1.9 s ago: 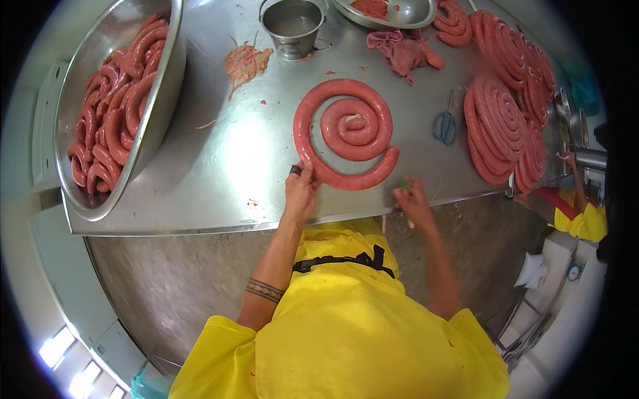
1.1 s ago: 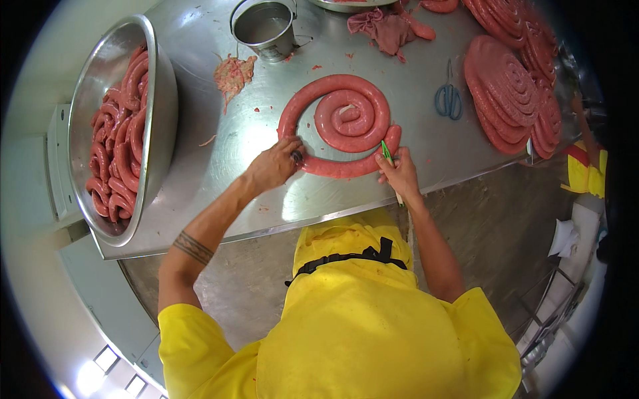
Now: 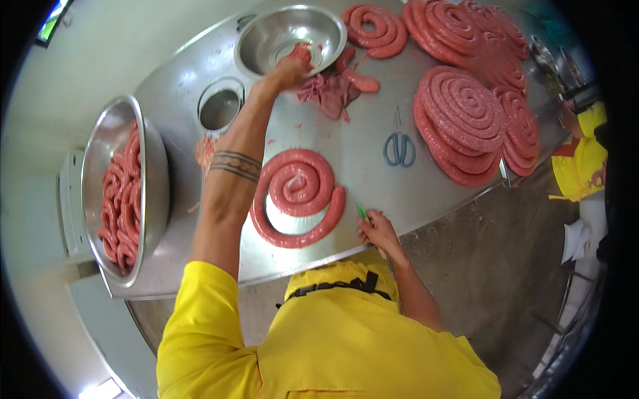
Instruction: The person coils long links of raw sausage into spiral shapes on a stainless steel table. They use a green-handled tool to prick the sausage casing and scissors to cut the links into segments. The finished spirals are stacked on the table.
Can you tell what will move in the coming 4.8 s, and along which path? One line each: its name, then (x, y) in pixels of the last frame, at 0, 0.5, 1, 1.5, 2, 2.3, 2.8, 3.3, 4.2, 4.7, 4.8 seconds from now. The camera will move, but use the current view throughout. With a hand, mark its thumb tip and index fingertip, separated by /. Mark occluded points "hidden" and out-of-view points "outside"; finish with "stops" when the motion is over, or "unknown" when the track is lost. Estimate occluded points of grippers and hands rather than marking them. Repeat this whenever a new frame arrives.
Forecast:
coiled raw sausage: (298, 195) (299, 195) (298, 192) (290, 201) (295, 197) (292, 197) (284, 204) (293, 191) (293, 199) (286, 200) (285, 206)
green-tipped tool with twine: (366, 218) (366, 200) (362, 226) (290, 276) (289, 278) (239, 208) (372, 247) (248, 230) (408, 204) (238, 251) (271, 208)
left hand: (316, 50)/(310, 46) (288, 227)/(278, 232) (279, 224)/(293, 228) (250, 235)/(261, 235) (268, 229)/(277, 236) (247, 239)/(267, 235) (250, 239)/(255, 240) (256, 242)/(252, 235) (254, 236)/(259, 236) (254, 242)/(257, 243) (260, 240)/(265, 243)
right hand: (359, 221)/(361, 223) (359, 197)/(359, 207) (357, 231)/(358, 233) (291, 281)/(294, 277) (286, 282)/(286, 280) (234, 203)/(230, 203) (353, 238)/(354, 235) (247, 238)/(240, 231) (406, 191)/(405, 187) (247, 248)/(238, 240) (274, 208)/(267, 202)

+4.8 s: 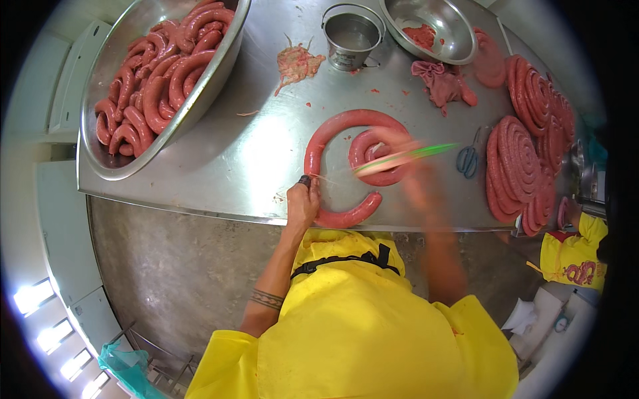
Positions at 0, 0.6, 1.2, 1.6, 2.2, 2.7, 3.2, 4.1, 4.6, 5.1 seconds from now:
coiled raw sausage: (354, 158) (369, 152) (365, 163) (348, 161) (345, 160) (373, 157) (372, 157) (370, 160) stops
green-tipped tool with twine: (407, 157) (298, 189) (517, 173) (371, 122) (440, 194) (556, 186) (426, 163) (418, 169) (445, 210) (544, 220)
left hand: (312, 181)/(312, 187) (288, 190)/(290, 189) (323, 189)/(324, 196) (368, 219)/(373, 224) (382, 208)/(378, 202) (416, 179)/(416, 184) (410, 172)/(411, 166) (411, 173)/(408, 172) (403, 171)/(401, 173) (406, 203)/(404, 205)
right hand: (412, 159)/(407, 149) (315, 195)/(310, 185) (515, 168)/(509, 167) (372, 135)/(372, 118) (438, 193)/(445, 190) (543, 188)/(537, 180) (434, 172)/(433, 161) (427, 185)/(423, 174) (445, 212)/(443, 203) (519, 202)/(515, 195)

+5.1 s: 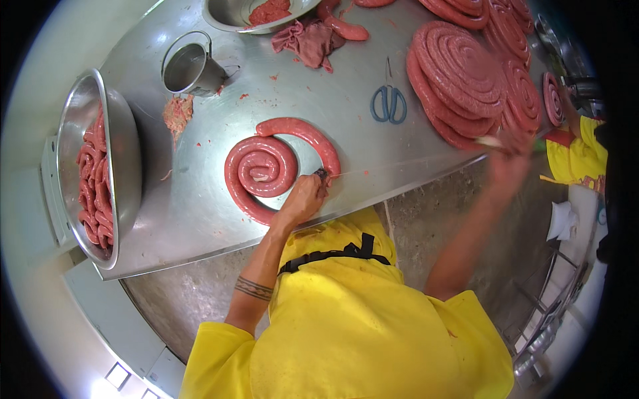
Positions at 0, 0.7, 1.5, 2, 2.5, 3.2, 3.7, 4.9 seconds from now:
coiled raw sausage: (272, 168) (271, 171) (265, 184) (269, 175) (269, 183) (268, 177) (258, 186) (252, 190)
green-tipped tool with twine: (511, 144) (413, 194) (241, 85) (250, 187) (228, 150) (202, 202) (241, 178) (235, 179)
left hand: (331, 187)/(331, 188) (232, 178)/(229, 182) (233, 208)/(249, 212) (237, 203)/(241, 201) (243, 202)/(251, 206) (228, 207)/(233, 205) (225, 205)/(228, 201) (222, 213)/(219, 206)
right hand: (460, 132)/(447, 126) (410, 190)/(404, 196) (236, 84)/(234, 76) (248, 199)/(245, 184) (229, 162)/(218, 159) (212, 204)/(207, 200) (248, 185)/(242, 179) (242, 188)/(238, 179)

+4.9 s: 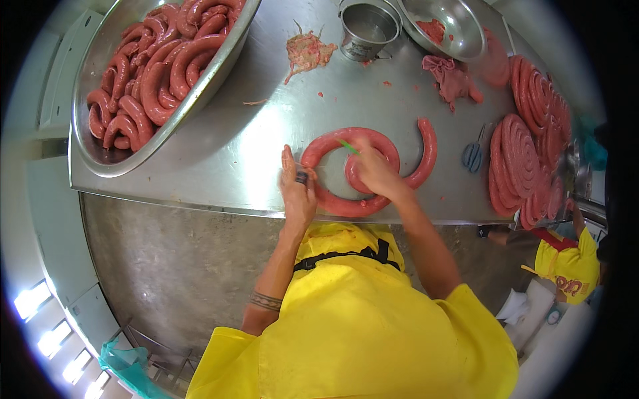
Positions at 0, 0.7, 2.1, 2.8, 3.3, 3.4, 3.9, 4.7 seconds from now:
coiled raw sausage: (355, 168) (370, 171) (388, 164) (390, 170) (388, 171) (386, 170) (386, 168) (384, 172)
green-tipped tool with twine: (350, 149) (457, 169) (444, 181) (449, 187) (516, 177) (500, 185) (451, 224) (445, 289)
left hand: (308, 174)/(305, 165) (333, 186)/(335, 194) (422, 181)/(419, 175) (424, 186)/(422, 186) (430, 194)/(422, 198) (428, 193)/(419, 196) (419, 189)/(416, 191) (414, 195)/(416, 189)
right hand: (355, 161)/(353, 150) (455, 161)/(448, 158) (445, 186)/(448, 177) (448, 195)/(450, 189) (513, 168)/(504, 171) (513, 176)/(504, 179) (448, 226)/(448, 221) (449, 281)/(445, 275)

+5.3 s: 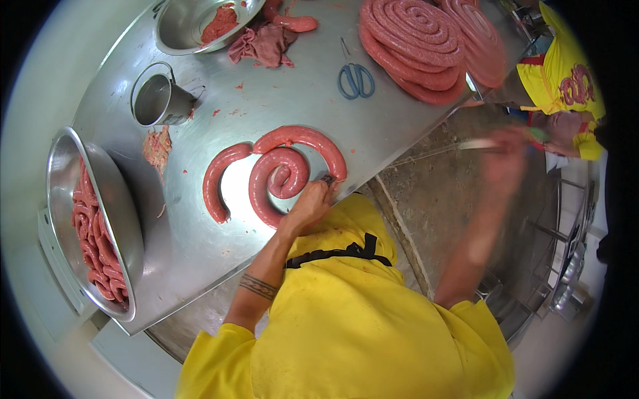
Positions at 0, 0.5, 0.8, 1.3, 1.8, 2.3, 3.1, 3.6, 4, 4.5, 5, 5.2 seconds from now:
coiled raw sausage: (281, 178) (270, 182) (270, 185) (270, 185) (267, 189) (267, 189) (267, 189) (269, 184) (271, 180) (269, 182) (269, 193) (269, 193)
green-tipped tool with twine: (501, 141) (503, 179) (372, 78) (362, 87) (308, 117) (289, 111) (370, 96) (367, 98) (385, 130) (350, 230) (362, 153) (358, 103)
blue-handled scissors: (354, 76) (354, 76) (354, 76) (353, 77) (358, 95) (358, 95) (356, 97) (358, 94) (374, 130) (346, 236) (356, 163) (352, 107)
left hand: (335, 186)/(331, 192) (313, 204)/(312, 201) (308, 222)/(298, 207) (311, 226)/(310, 222) (296, 136)/(288, 135) (293, 130)/(292, 137) (208, 7)/(211, 10) (312, 209)/(305, 206) (312, 205)/(306, 204) (307, 212)/(304, 213) (281, 189)/(270, 188) (263, 146)/(256, 129)
right hand: (488, 122)/(484, 119) (501, 168)/(500, 160) (360, 89)/(376, 88) (351, 89)/(369, 83) (306, 128)/(302, 109) (295, 126)/(286, 120) (364, 104)/(368, 103) (357, 101)/(375, 93) (378, 143)/(389, 131) (360, 237)/(355, 245) (349, 170)/(358, 168) (352, 117)/(365, 105)

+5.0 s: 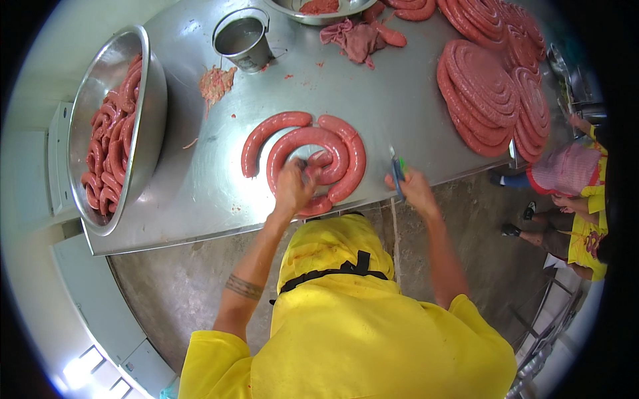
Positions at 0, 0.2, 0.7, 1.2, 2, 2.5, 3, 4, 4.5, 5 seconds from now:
coiled raw sausage: (307, 165) (307, 165) (307, 165) (307, 165) (307, 165) (307, 165) (307, 165) (304, 171) (317, 143) (319, 128)
green-tipped tool with twine: (402, 170) (413, 127) (412, 113) (412, 104) (402, 111) (390, 114) (401, 118) (349, 164) (435, 117) (391, 165)
blue-handled scissors: (397, 175) (409, 126) (409, 107) (411, 98) (412, 88) stops
pair of tied sausage links: (315, 121) (315, 121) (315, 121) (315, 121) (292, 143) (92, 128) (86, 121) hidden hidden hidden
left hand: (319, 170)/(308, 166) (319, 125)/(318, 108) (347, 155)/(345, 151) outside (286, 151)/(292, 128) (60, 111)/(62, 95) (70, 113)/(69, 114) (281, 208)/(282, 205) (295, 145)/(284, 148) (354, 171)/(362, 155)
right hand: (386, 180)/(393, 183) (404, 137)/(418, 131) (403, 121)/(416, 114) (405, 111)/(418, 105) (397, 119)/(404, 109) (390, 119)/(394, 114) (401, 125)/(404, 119) (346, 172)/(353, 157) (426, 126)/(428, 123) (387, 171)/(390, 166)

